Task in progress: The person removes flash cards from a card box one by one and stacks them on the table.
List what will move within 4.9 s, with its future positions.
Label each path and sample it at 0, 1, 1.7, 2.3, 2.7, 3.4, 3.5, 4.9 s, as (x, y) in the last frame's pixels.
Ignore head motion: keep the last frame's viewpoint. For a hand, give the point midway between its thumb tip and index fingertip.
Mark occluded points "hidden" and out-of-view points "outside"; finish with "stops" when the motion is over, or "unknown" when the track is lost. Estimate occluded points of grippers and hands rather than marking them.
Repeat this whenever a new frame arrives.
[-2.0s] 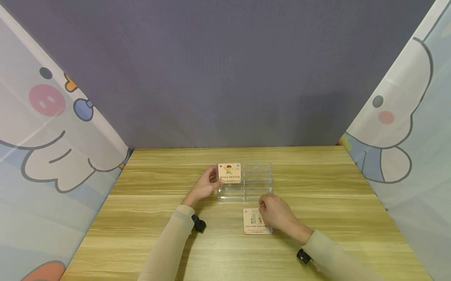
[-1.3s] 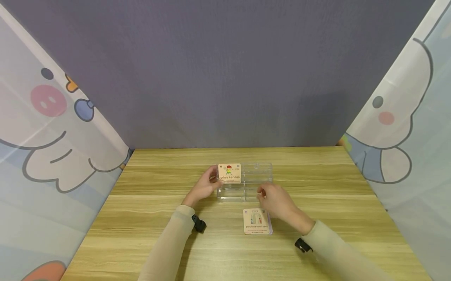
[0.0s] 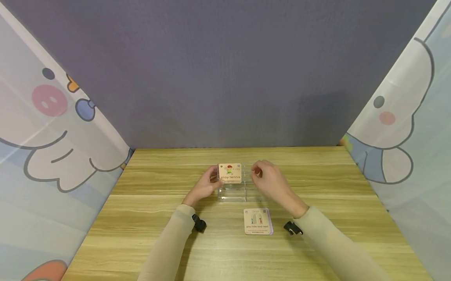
right hand: (252, 176) (244, 167) (240, 165) (238, 168) (237, 169) (239, 165) (239, 163) (244, 161)

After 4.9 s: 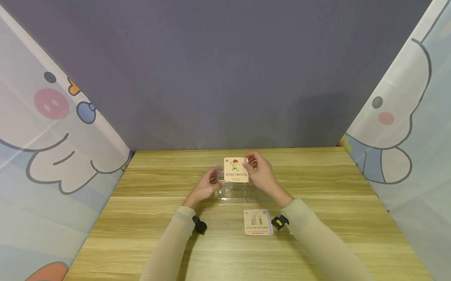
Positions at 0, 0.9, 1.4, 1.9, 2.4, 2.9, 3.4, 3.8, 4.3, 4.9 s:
"play tennis" flash card: (236, 169) (239, 171) (242, 174) (245, 177) (247, 180) (250, 186) (253, 191) (254, 195) (254, 202) (254, 211)
right hand: (243, 162) (247, 162) (251, 165) (254, 168) (257, 171) (259, 178) (262, 184) (263, 189) (261, 196) (262, 204)

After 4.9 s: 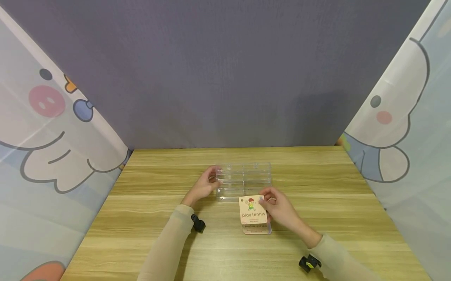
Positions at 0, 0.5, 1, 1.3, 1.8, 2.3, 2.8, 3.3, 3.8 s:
"play tennis" flash card: (253, 210) (254, 216) (255, 219) stops
right hand: (260, 203) (260, 208) (260, 212) (261, 213) (262, 216) (261, 215) (262, 216) (264, 216) (267, 211)

